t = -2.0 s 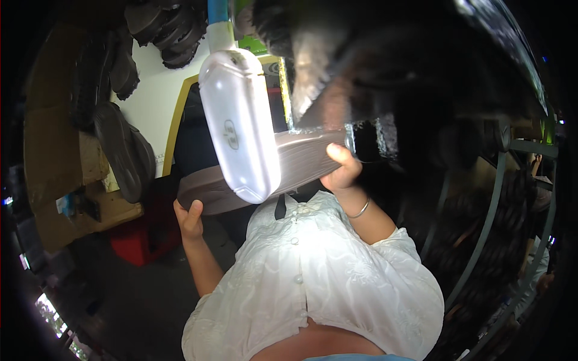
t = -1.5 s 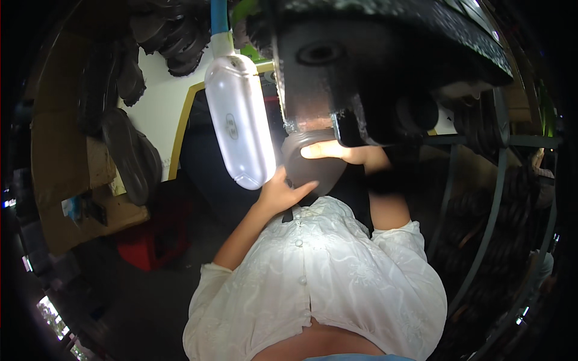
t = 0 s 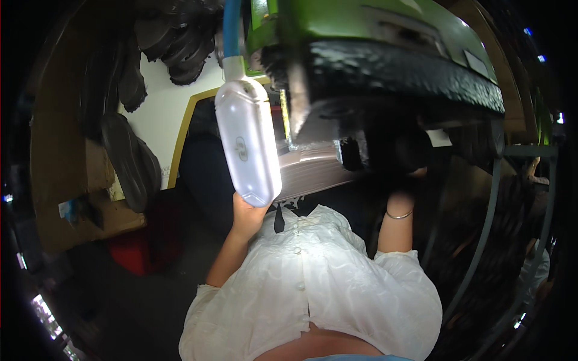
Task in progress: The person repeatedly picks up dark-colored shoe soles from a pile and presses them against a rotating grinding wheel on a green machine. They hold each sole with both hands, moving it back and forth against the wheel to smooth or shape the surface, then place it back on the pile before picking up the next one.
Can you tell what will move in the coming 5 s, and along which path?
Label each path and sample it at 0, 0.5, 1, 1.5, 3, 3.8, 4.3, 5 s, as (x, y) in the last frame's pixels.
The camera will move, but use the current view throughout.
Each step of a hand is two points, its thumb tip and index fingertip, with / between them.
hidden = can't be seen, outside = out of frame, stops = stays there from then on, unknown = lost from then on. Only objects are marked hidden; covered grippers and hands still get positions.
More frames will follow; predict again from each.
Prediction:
dark brown shoe sole: (325, 164) (285, 175) (299, 175) (355, 169) (298, 171) (329, 166) (348, 152) hidden
left hand: (271, 193)/(266, 171) (217, 203)/(211, 185) (283, 199)/(278, 189) (289, 173)/(298, 174) (274, 176)/(263, 159) (274, 192)/(268, 168) (307, 192)/(300, 172) (268, 156)/(261, 142)
right hand: (415, 147)/(406, 118) (356, 163)/(341, 132) (331, 167)/(335, 114) (408, 160)/(407, 137) (324, 174)/(314, 160) (403, 155)/(408, 137) (373, 147)/(386, 132) (474, 118)/(488, 121)

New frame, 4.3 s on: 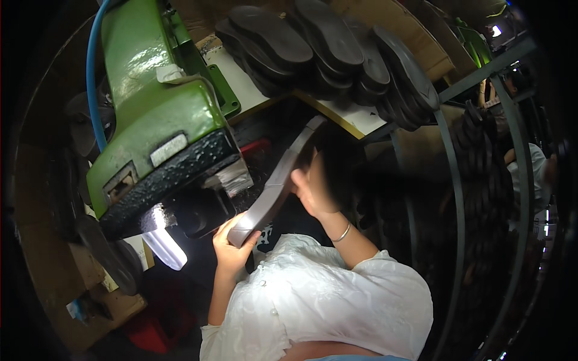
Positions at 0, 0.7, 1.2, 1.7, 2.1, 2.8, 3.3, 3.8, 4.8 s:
dark brown shoe sole: hidden (80, 115) (76, 144) (220, 240) (264, 206) (287, 194) (256, 205) (232, 232) (253, 223)
left hand: (257, 231)/(245, 217) (217, 212)/(207, 202) (82, 150)/(86, 159) (217, 243)/(190, 231) (271, 200)/(261, 187) (254, 221)/(248, 208) (216, 240)/(215, 226) (197, 274)/(195, 253) (247, 207)/(240, 194)
right hand: (297, 168)/(310, 146) (389, 87)/(408, 81) (319, 128)/(326, 110) (264, 242)/(251, 222) (259, 251)/(251, 242) (366, 166)/(360, 144) (346, 152)/(321, 138) (298, 178)/(271, 171) (273, 224)/(249, 184)

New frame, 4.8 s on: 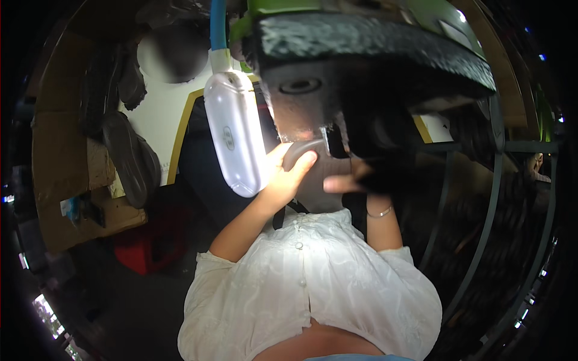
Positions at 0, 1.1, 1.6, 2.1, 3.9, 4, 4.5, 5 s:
dark brown shoe sole: (318, 176) (336, 156) (278, 171) (281, 172) hidden hidden hidden hidden
dark brown shoe sole: hidden hidden hidden hidden (179, 38) (167, 131) (330, 167) (324, 174)
left hand: (315, 157)/(309, 141) (279, 175)/(283, 170) (207, 193)/(209, 183) (241, 201)/(240, 189) (176, 68)/(151, 72) (156, 176)/(114, 183) (340, 168)/(334, 146) (302, 168)/(301, 155)
right hand: (333, 185)/(324, 135) (431, 128)/(416, 94) (359, 155)/(344, 124) (307, 168)/(308, 121) (340, 140)/(339, 132) (330, 163)/(332, 147) (288, 205)/(284, 193) (340, 208)/(339, 195)

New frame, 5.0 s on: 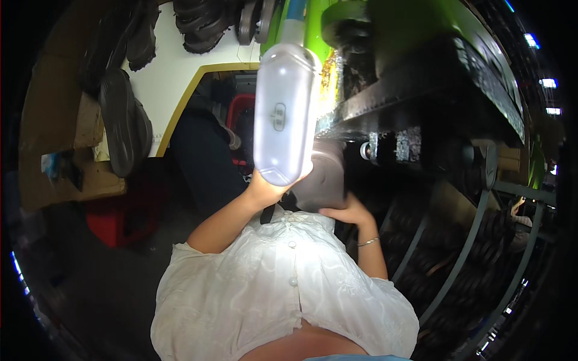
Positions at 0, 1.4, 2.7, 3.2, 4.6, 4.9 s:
dark brown shoe sole: (320, 176) (284, 171) (344, 166) (331, 162) (324, 174) (353, 166)
left hand: (305, 166)/(305, 153) (215, 193)/(218, 174) (284, 165)/(288, 159) (264, 176)/(266, 168) (291, 145)/(321, 141) (297, 149)/(298, 151)
right hand: (326, 212)/(326, 199) (346, 165)/(342, 141) (435, 159)/(427, 141) (438, 150)/(427, 116) (315, 176)/(346, 116) (386, 155)/(404, 131)

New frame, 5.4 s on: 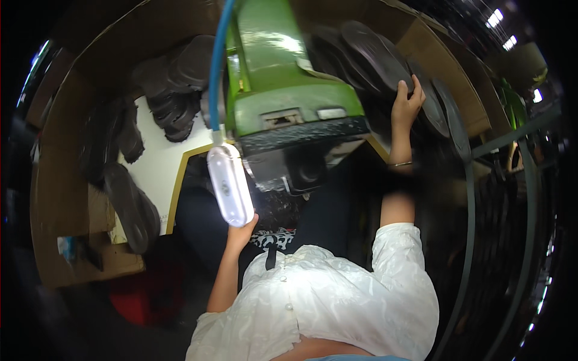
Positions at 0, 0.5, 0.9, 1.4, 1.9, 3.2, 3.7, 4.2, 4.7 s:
dark brown shoe sole: hidden (210, 98) (214, 113) (244, 216) (304, 210) (297, 210) (267, 222) (289, 217) (315, 222)
left hand: (255, 216)/(253, 210) (221, 107)/(201, 108) (226, 137)/(205, 120) (235, 215)/(208, 204) (312, 203)/(305, 187) (241, 231)/(242, 218) (210, 254)/(209, 235) (291, 227)/(285, 214) (284, 210)/(287, 202)
right hand: (404, 83)/(416, 78) (350, 103)/(387, 86) (311, 174)/(313, 167) (286, 231)/(282, 223) (272, 252)/(267, 243) (371, 189)/(361, 168) (324, 200)/(310, 176) (288, 204)/(286, 168) (355, 227)/(347, 214)

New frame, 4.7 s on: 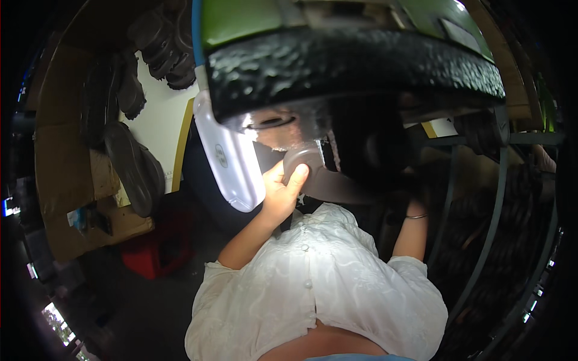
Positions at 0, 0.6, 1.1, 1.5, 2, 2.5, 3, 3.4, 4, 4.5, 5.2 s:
dark brown shoe sole: (339, 180) (356, 157) (277, 177) (265, 182) (274, 181) (161, 170) (78, 191) stops
bunch of dark shoe soles: (99, 99) (99, 99) (99, 99) (99, 99) (99, 99) (99, 99) (99, 99) (93, 82) outside stops
dark brown shoe sole: hidden hidden hidden hidden hidden hidden hidden (90, 104) (90, 104) (112, 91) (180, 160)
left hand: (305, 166)/(309, 156) (281, 180)/(278, 163) (227, 196)/(228, 182) (216, 207)/(212, 193) (312, 183)/(301, 167) (246, 174)/(194, 147) (97, 137)/(88, 151) (97, 103)/(77, 115) (130, 50)/(111, 51) (124, 111)/(115, 114) (160, 208)/(125, 192)
right hand: (383, 191)/(375, 174) (440, 134)/(428, 103) (386, 145)/(368, 111) (320, 169)/(321, 136) (298, 153)/(302, 132) (303, 138)/(300, 122) (331, 142)/(330, 132) (348, 140)/(345, 138) (348, 143)/(344, 139) (348, 141)/(341, 137) (324, 156)/(315, 143)

